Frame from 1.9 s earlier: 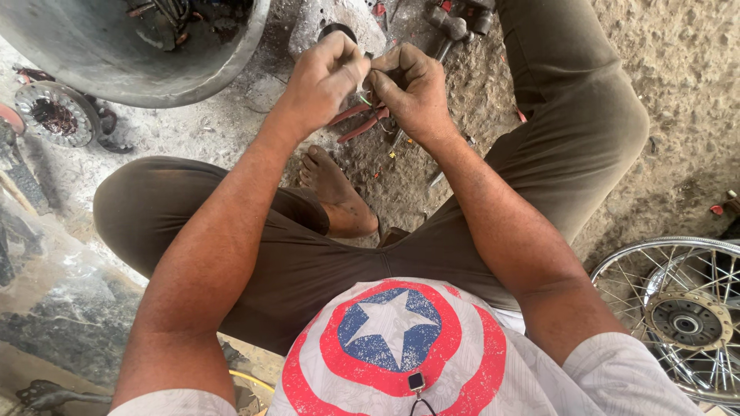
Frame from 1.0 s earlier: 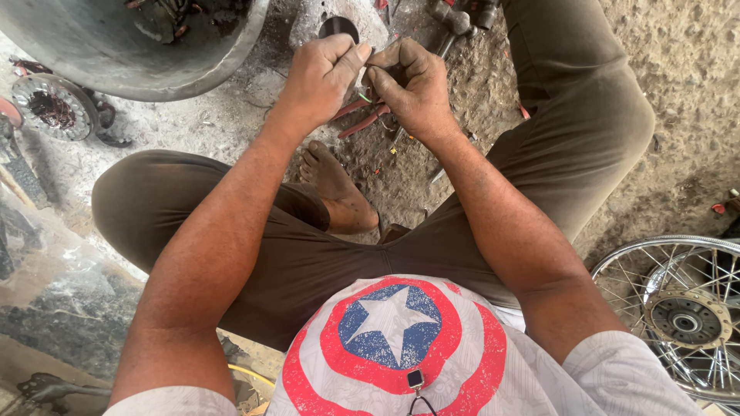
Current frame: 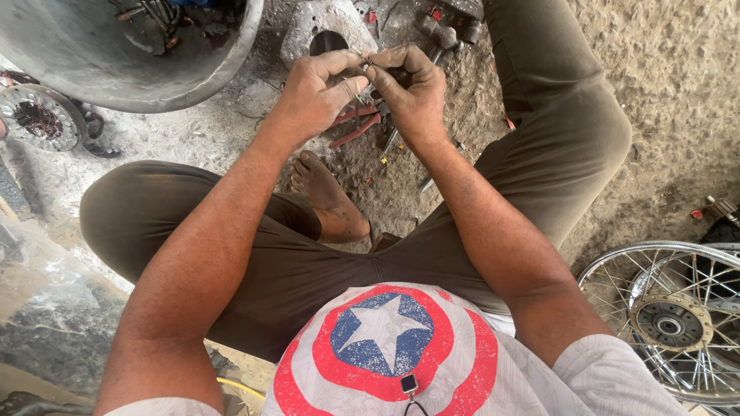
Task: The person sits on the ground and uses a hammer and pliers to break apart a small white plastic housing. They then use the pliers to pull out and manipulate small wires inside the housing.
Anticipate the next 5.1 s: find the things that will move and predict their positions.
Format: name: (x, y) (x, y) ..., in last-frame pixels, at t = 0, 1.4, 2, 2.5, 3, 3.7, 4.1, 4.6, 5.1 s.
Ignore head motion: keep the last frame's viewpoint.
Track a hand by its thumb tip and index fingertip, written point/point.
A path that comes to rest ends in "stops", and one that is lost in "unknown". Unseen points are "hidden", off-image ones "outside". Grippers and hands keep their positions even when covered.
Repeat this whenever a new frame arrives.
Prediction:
small white plastic housing with wires: (364, 76) (347, 51) (353, 40) (356, 42) (355, 41) (355, 41) (356, 39) (355, 40) (375, 35)
metal-handled ball-peen hammer: (435, 58) (433, 68) (439, 58) (395, 51) (395, 51) (414, 35) (411, 40) (404, 44) (413, 43)
left hand: (363, 80)/(365, 61) (353, 46)/(343, 42) (360, 44)/(349, 46) (346, 36)/(345, 37) (358, 37)/(349, 34) (362, 41)/(350, 46) (354, 48)/(349, 42) (359, 40)/(352, 35) (387, 37)/(383, 30)
right hand: (371, 69)/(376, 63) (405, 93)/(424, 89) (426, 61)/(428, 71) (387, 59)/(394, 75) (384, 53)/(388, 70) (392, 44)/(392, 52) (393, 44)/(393, 63) (388, 48)/(392, 66) (387, 47)/(390, 51)

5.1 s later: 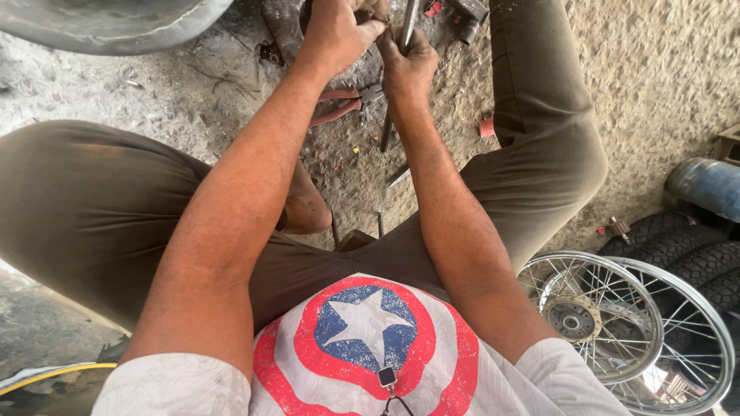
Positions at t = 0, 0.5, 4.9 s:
metal-handled ball-peen hammer: (407, 32) (416, 31) (385, 30)
left hand: (384, 20)/(381, 11) (377, 18)/(374, 10) (337, 9)/(337, 24)
right hand: (380, 30)/(382, 35) (391, 27)/(393, 30) (381, 35)/(374, 52)

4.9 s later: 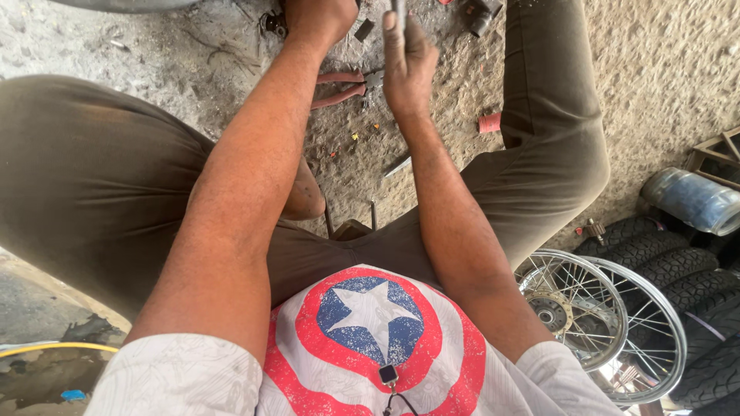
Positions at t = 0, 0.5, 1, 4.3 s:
right hand: (395, 19)/(384, 37) (391, 19)/(382, 38) (395, 20)/(384, 41) outside

